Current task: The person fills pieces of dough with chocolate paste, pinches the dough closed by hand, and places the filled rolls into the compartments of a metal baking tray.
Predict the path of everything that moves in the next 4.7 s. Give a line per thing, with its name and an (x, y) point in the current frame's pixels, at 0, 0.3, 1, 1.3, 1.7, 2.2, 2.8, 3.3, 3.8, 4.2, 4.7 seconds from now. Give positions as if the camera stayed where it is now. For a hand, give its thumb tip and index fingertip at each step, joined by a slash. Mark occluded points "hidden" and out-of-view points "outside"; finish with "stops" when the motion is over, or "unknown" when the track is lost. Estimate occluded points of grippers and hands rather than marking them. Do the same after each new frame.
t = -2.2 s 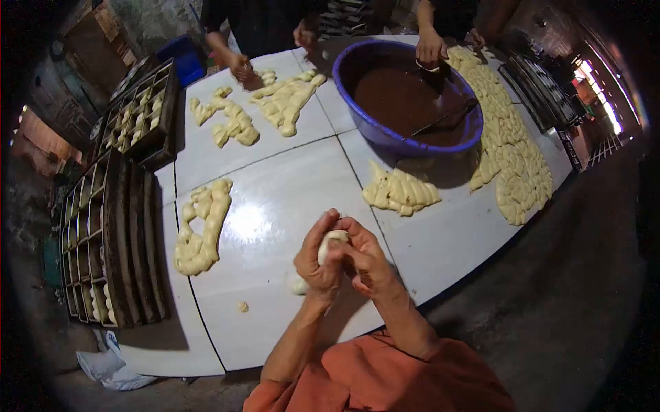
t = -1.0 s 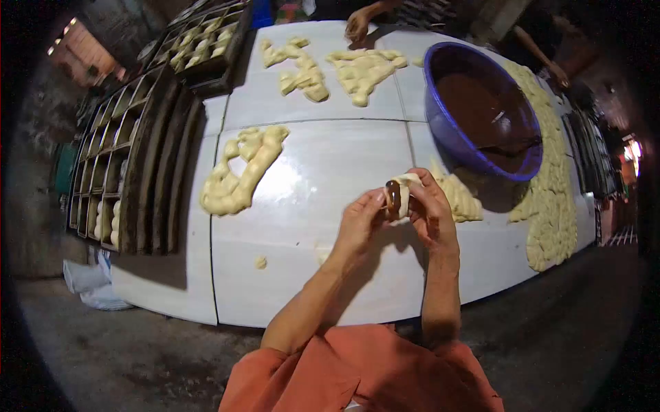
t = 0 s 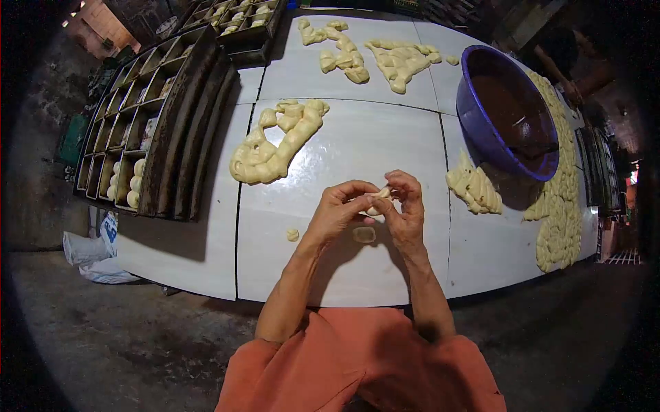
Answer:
chocolate-filled dough piece: (378, 202) (374, 214) (369, 220) stops
chocolate-filled dough piece: hidden hidden hidden hidden (496, 188) (517, 196) (448, 190) (346, 190) (368, 189) (368, 192) (443, 194)
left hand: (373, 197)/(376, 192) (370, 202)/(372, 203) (378, 222)/(372, 200) (368, 212)/(359, 195) (466, 184)/(461, 169) (477, 209)/(485, 192) (444, 199)/(438, 182) (339, 214)/(328, 185) (327, 198)/(327, 179) (364, 200)/(359, 186) (457, 201)/(443, 155)
right hand: (377, 196)/(386, 188) (371, 198)/(378, 190) (491, 186)/(491, 187) (493, 177)/(501, 172) (502, 184)/(501, 182) (522, 197)/(526, 200) (449, 201)/(451, 178) (343, 194)/(345, 188) (365, 192)/(360, 183) (369, 190)/(365, 180) (443, 193)/(442, 179)

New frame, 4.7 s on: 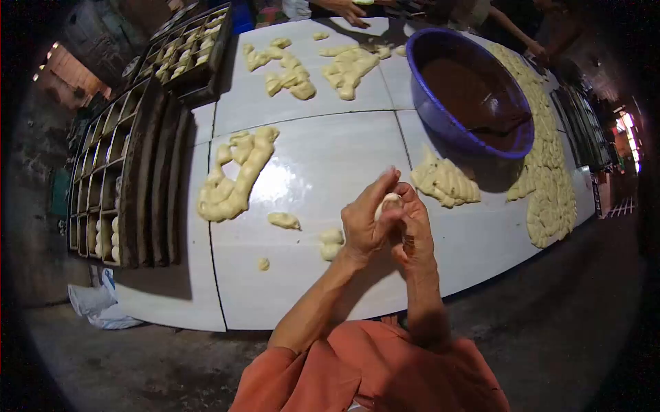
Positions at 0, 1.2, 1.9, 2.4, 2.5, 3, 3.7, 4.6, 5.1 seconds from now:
chocolate-filled dough piece: (390, 205) (450, 147) (344, 184) (342, 194) (345, 197) (330, 215) (336, 232) (93, 224) (78, 229)
left hand: (405, 211)/(382, 163) (418, 175)/(422, 170) (337, 187)/(336, 178) (329, 194)/(332, 187) (329, 198)/(333, 191) (315, 205)/(323, 205) (333, 244)/(313, 223) (90, 232)/(85, 220) (70, 268)/(59, 257)
right hand: (390, 204)/(390, 188) (460, 120)/(457, 124) (343, 192)/(340, 180) (338, 202)/(339, 190) (333, 196)/(338, 187) (325, 221)/(324, 206) (320, 230)/(321, 234) (203, 199)/(208, 190) (273, 228)/(278, 211)

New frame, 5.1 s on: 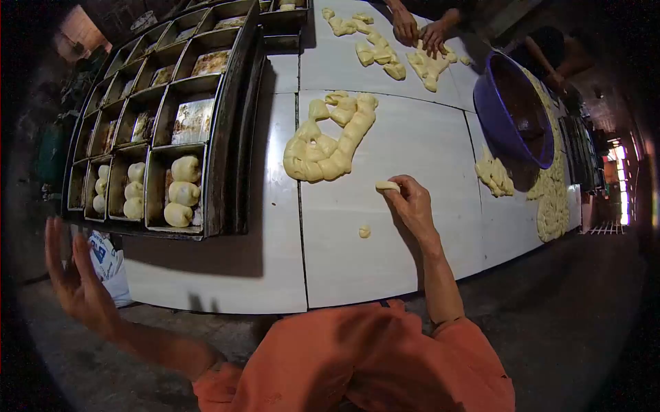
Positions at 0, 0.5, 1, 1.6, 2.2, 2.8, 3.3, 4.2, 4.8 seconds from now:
chocolate-filled dough piece: (388, 186) (436, 214) (507, 197) (517, 139) (493, 176) (435, 184) (432, 193) (450, 195) (442, 209)
left hand: (83, 243)/(61, 222) (438, 218)/(430, 210) (520, 209)/(502, 173) (489, 180)/(480, 173) (490, 178)/(492, 177) (438, 187)/(430, 182) (433, 182)/(424, 181) (452, 194)/(448, 185) (441, 197)/(441, 197)
right hand: (387, 194)/(391, 178) (440, 217)/(438, 208) (520, 196)/(516, 188) (518, 139)/(516, 138) (507, 165)/(499, 158) (449, 188)/(447, 183) (434, 208)/(439, 180) (459, 203)/(463, 192) (459, 210)/(458, 201)

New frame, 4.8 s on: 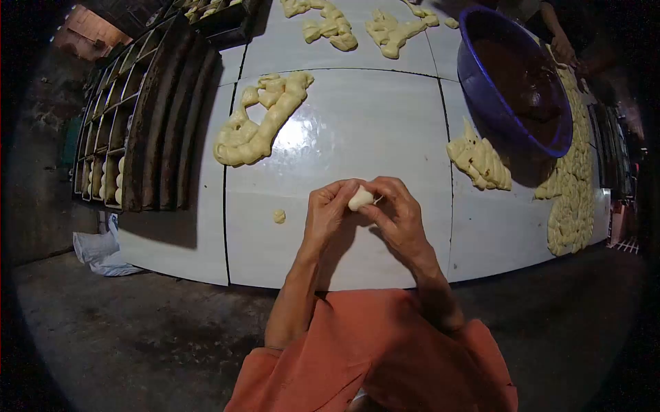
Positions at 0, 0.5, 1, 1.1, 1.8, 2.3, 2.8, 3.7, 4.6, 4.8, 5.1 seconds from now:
chocolate-filled dough piece: hidden hidden (497, 190) (501, 196) (506, 234) (373, 209) (389, 208) (414, 191) (504, 103) (517, 107) (447, 144)
chocolate-filled dough piece: hidden hidden hidden hidden hidden hidden (324, 226) (309, 230) stops
left hand: (354, 184)/(364, 184) (375, 204)/(371, 179) (487, 186)/(495, 167) (492, 186)/(506, 167) (520, 215)/(519, 181) (382, 225)/(373, 201) (328, 242)/(320, 217) (423, 193)/(389, 142) (444, 173)/(439, 163) (466, 159)/(462, 153) (438, 143)/(445, 142)
right hand: (365, 202)/(368, 190) (461, 192)/(463, 186) (509, 188)/(510, 188) (518, 192)/(517, 188) (518, 244)/(522, 224) (388, 208)/(381, 193) (381, 210)/(382, 196) (421, 197)/(426, 182) (507, 101)/(503, 102) (528, 87)/(524, 88) (467, 124)/(460, 118)

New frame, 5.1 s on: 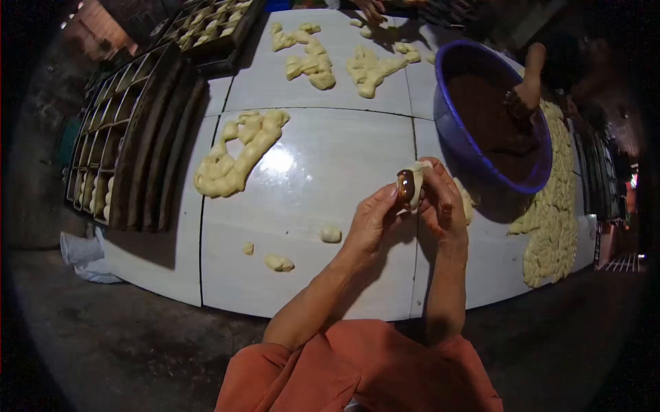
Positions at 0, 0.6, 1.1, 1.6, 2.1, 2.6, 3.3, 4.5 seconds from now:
chocolate-filled dough piece: (410, 186) (347, 194) (342, 209) (336, 218) (334, 223) stops
chocolate-filled dough piece: (278, 264) (278, 264) (278, 264) (278, 264) (279, 262) (305, 255) (413, 224) (393, 191)
left hand: (394, 189)/(405, 186) (343, 193)/(346, 185) (334, 211)/(340, 200) (335, 211)/(338, 212) (276, 262)/(259, 252) (284, 255)/(294, 251) (447, 252)/(423, 188) (372, 190)/(376, 185)
right hand: (426, 169)/(420, 162) (345, 206)/(344, 195) (339, 223)/(343, 206) (341, 214)/(346, 203) (346, 214)/(348, 206) (302, 258)/(296, 250) (459, 224)/(438, 203) (397, 199)/(400, 176)

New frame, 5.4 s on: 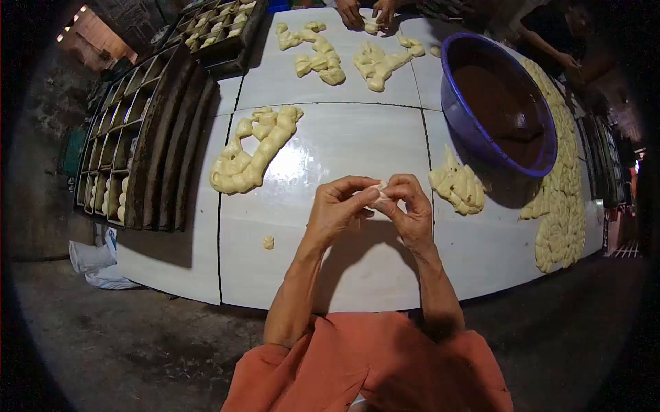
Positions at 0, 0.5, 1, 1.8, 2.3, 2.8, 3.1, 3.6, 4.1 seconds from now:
chocolate-filled dough piece: (379, 195) (365, 201) (355, 196) (354, 206) (354, 213) stops
chocolate-filled dough piece: hidden hidden hidden (479, 185) (558, 224) (427, 215) (416, 208) (362, 240) (400, 229)
small plain dough piece: hidden hidden hidden hidden hidden hidden (318, 235) (310, 251) (310, 251)
left hand: (373, 192)/(378, 183) (364, 187)/(363, 188) (346, 229)/(331, 198) (414, 216)/(407, 183) (470, 219)/(476, 191) (432, 211)/(427, 204) (327, 234)/(327, 225) (355, 257)/(351, 234) (408, 244)/(393, 189)
right hand: (380, 205)/(385, 192) (371, 199)/(373, 188) (362, 197)/(361, 188) (474, 185)/(484, 192) (560, 221)/(569, 220) (431, 224)/(429, 203) (418, 197)/(404, 195) (366, 238)/(356, 220) (396, 235)/(399, 216)

